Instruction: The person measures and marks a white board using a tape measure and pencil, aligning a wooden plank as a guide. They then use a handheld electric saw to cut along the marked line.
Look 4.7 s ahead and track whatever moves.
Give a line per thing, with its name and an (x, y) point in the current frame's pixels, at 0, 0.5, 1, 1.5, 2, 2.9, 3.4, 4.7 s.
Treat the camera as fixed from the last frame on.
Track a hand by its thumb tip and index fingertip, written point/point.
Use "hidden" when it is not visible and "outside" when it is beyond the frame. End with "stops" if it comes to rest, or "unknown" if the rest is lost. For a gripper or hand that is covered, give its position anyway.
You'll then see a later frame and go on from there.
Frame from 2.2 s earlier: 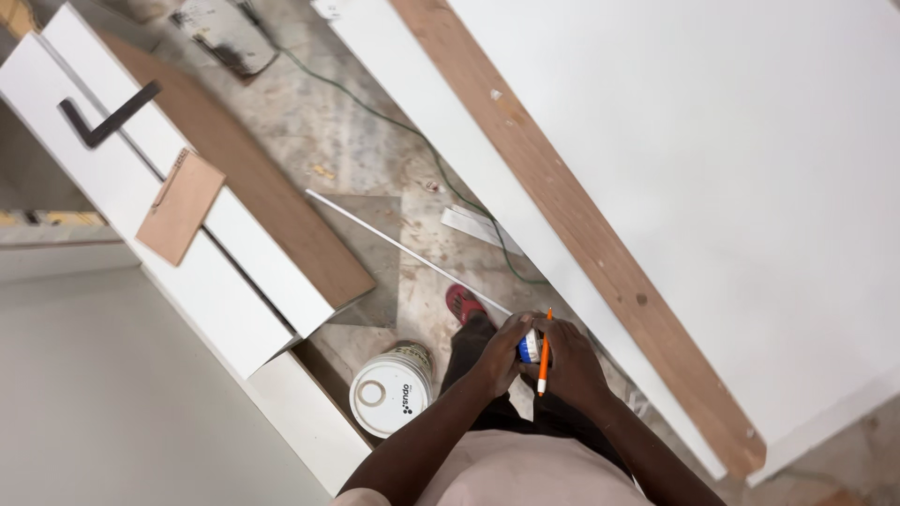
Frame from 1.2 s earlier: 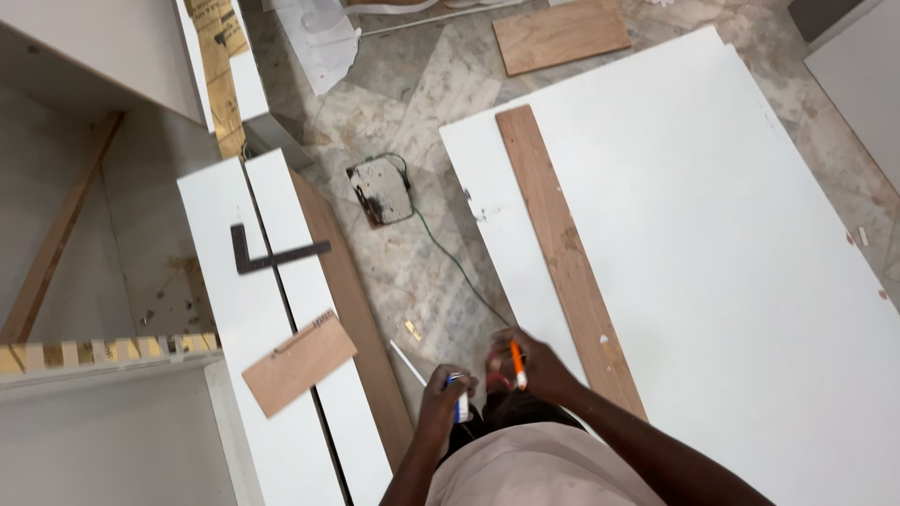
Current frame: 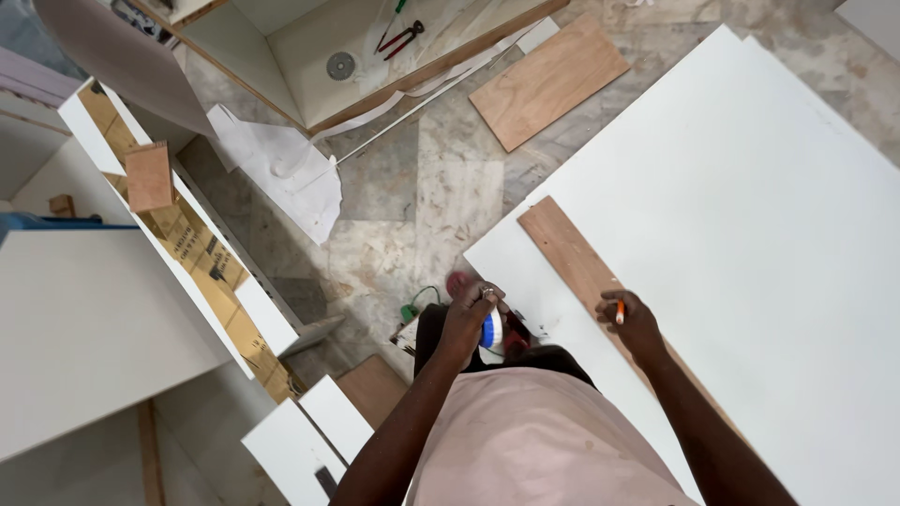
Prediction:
blue tape measure: (491, 327) (377, 177) (439, 161) (482, 150) (513, 142) (522, 202) (507, 214) (504, 218)
orange and white pencil: (620, 311) (488, 191) (396, 180) (422, 164) (460, 171) (500, 222) (484, 249) (488, 268)
long wooden plank: (626, 326) (626, 326) (626, 326) (626, 326) (626, 326) (543, 256) (518, 266) (548, 301)
left hand: (492, 293)/(500, 295) (389, 149)/(398, 160) (349, 172)/(347, 172) (414, 99)/(406, 101) (527, 160)/(529, 156) (537, 215)/(543, 217) (516, 230)/(522, 233) (511, 236)/(519, 237)
right hand: (606, 306)/(604, 299) (479, 190)/(482, 182) (402, 172)/(400, 165) (423, 150)/(425, 152) (472, 167)/(469, 168) (503, 220)/(509, 238) (490, 245)/(489, 259) (490, 264)/(491, 273)

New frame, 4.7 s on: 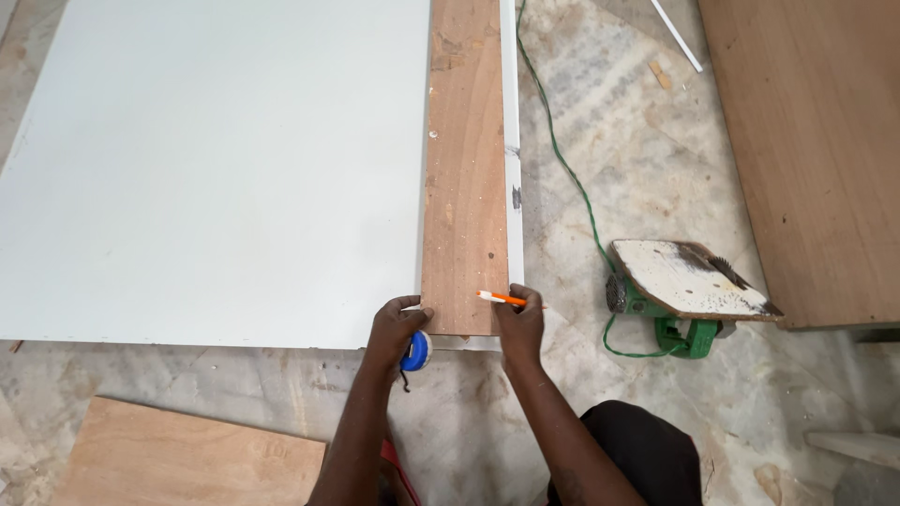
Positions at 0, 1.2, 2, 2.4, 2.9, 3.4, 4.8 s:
blue tape measure: (415, 351) (344, 367) (426, 377) (428, 385) (429, 384) (431, 384) (427, 376)
orange and white pencil: (508, 299) (536, 297) (517, 298) (515, 297) stops
long wooden plank: (464, 157) (447, 160) (466, 264) (469, 270) (472, 268) (473, 265) (475, 190)
left hand: (429, 313)/(422, 304) (351, 323)/(332, 310) (445, 345)/(423, 320) (453, 363)/(425, 317) (457, 359)/(426, 313) (458, 360)/(426, 306) (456, 355)/(424, 300)
right hand: (499, 301)/(511, 289) (530, 289)/(542, 281) (523, 298)/(513, 293) (526, 296)/(516, 291) (520, 296)/(516, 295) (518, 296)/(516, 294) (510, 293)/(515, 287)

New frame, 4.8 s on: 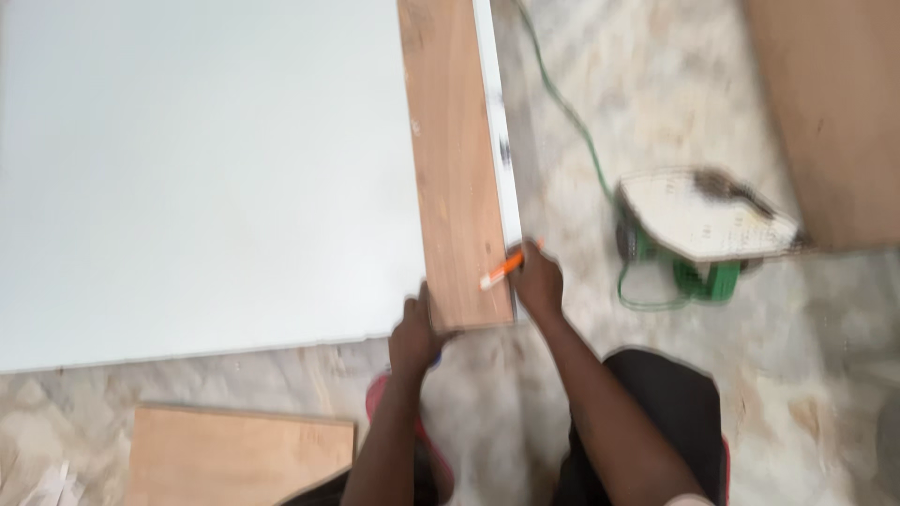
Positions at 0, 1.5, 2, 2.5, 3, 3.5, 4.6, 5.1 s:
blue tape measure: (435, 357) (434, 357) (438, 359) (439, 354) (437, 356) (435, 358) (433, 357) (381, 343)
long wooden plank: (454, 157) (441, 71) (442, 74) (453, 105) (462, 224) (463, 226) (462, 223) (456, 172)
left hand: (461, 332)/(421, 280) (459, 332)/(420, 281) (460, 332)/(420, 283) (460, 332)/(423, 283) (463, 334)/(422, 279) (462, 334)/(424, 280) (459, 332)/(423, 281) (418, 324)/(396, 271)
right hand: (510, 261)/(515, 254) (497, 268)/(508, 249) (498, 271)/(507, 250) (501, 270)/(511, 258) (527, 258)/(516, 255) (525, 269)/(516, 266) (517, 270)/(513, 267) (516, 269)/(513, 264)

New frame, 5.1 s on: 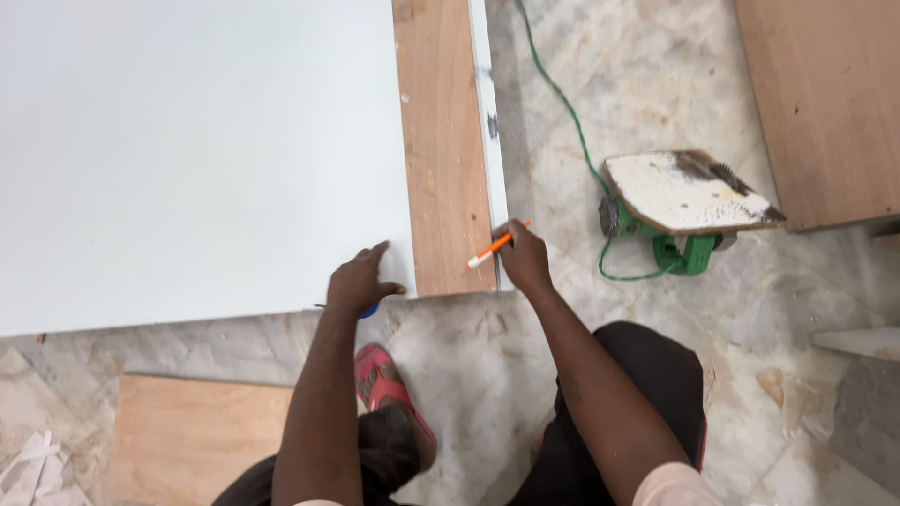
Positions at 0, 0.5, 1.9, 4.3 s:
blue tape measure: (367, 309) (299, 217) (309, 194) (309, 194)
orange and white pencil: (495, 246) (494, 245) (523, 218) (486, 213)
long wooden plank: (443, 141) (434, 71) (448, 176) (443, 156)
left hand: (404, 292)/(383, 240) (371, 224)/(352, 181) (448, 233)/(439, 168) (484, 469)/(509, 423)
right hand: (501, 240)/(499, 235) (497, 247)/(499, 235) (520, 216)/(518, 202) (464, 254)/(471, 231)

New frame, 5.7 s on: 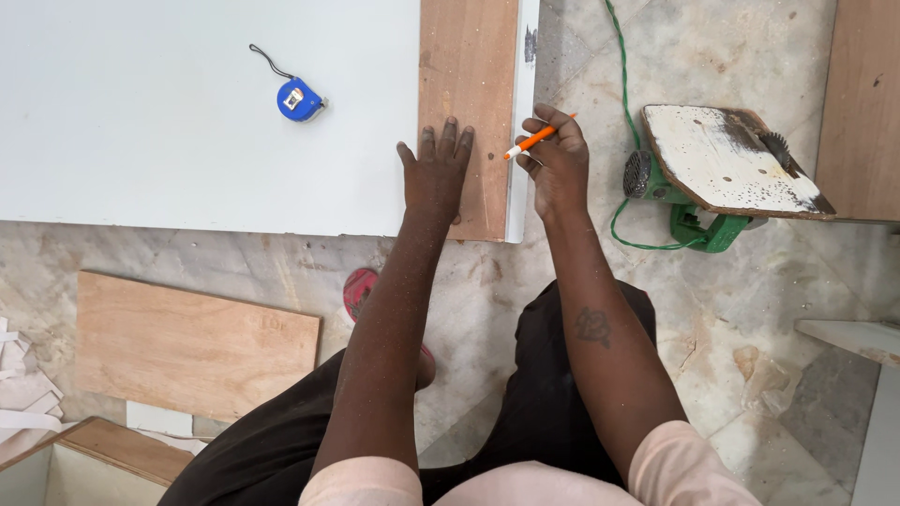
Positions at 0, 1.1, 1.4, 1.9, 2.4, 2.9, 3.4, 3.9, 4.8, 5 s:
orange and white pencil: (536, 138) (474, 180) (466, 226) (469, 216) (473, 203) (505, 110) (485, 102) (483, 162) (491, 154) (492, 153)
long wooden plank: (467, 112) (463, 15) outside outside outside outside outside outside outside outside
left hand: (451, 221)/(467, 128) (445, 221)/(459, 116) (445, 214)/(460, 111) (446, 204)/(465, 115) (448, 212)/(465, 113) (450, 214)/(465, 112) (442, 216)/(460, 116) (442, 205)/(458, 112) (461, 185)/(456, 144) (469, 178)/(459, 157)
right hand: (532, 144)/(540, 111) (478, 187)/(487, 169) (465, 228)/(469, 214) (471, 223)/(469, 212) (470, 200)/(474, 199) (500, 102)/(508, 100) (501, 113)/(475, 80) (472, 169)/(478, 156) (469, 166)/(484, 143) (467, 166)/(507, 113)

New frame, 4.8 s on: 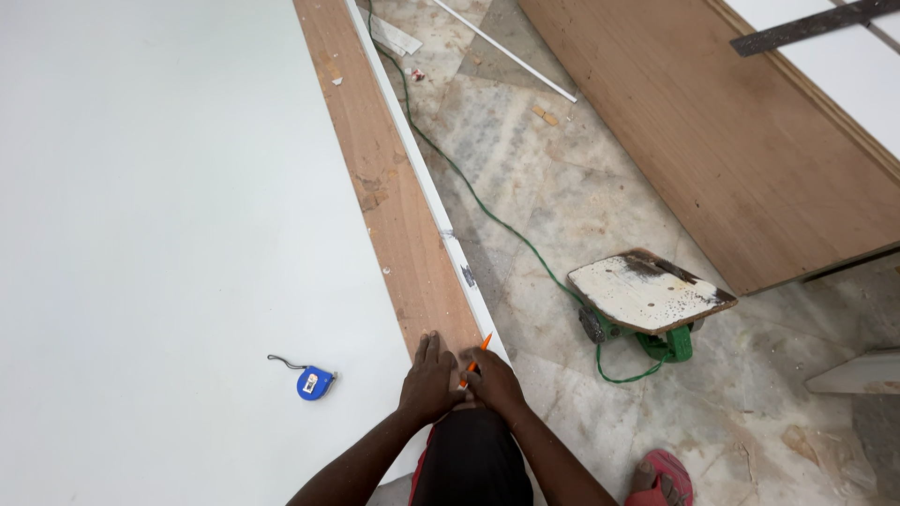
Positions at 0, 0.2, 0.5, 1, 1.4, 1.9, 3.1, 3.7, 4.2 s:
orange and white pencil: (475, 360) (475, 359) (475, 361) (408, 319) (378, 290) (373, 303) (384, 296) (386, 298) (440, 285)
long wooden plank: (388, 190) (387, 196) (391, 203) (391, 203) (390, 203) (388, 203) (390, 202) (394, 214) (428, 305)
left hand: (462, 395)/(446, 364) (466, 387)/(452, 373) (462, 383)/(453, 375) (417, 348)/(407, 337) (401, 321)/(395, 298) (415, 318)/(388, 306) (416, 317)/(392, 303) (416, 320)/(393, 305) (465, 369)/(433, 301)
right hand: (463, 377)/(466, 354) (461, 377)/(473, 326) (461, 376)/(485, 318) (466, 384)/(489, 322) (465, 384)/(476, 329) (464, 386)/(475, 330) (465, 385)/(474, 335) (467, 387)/(474, 338) (593, 360)/(594, 358)

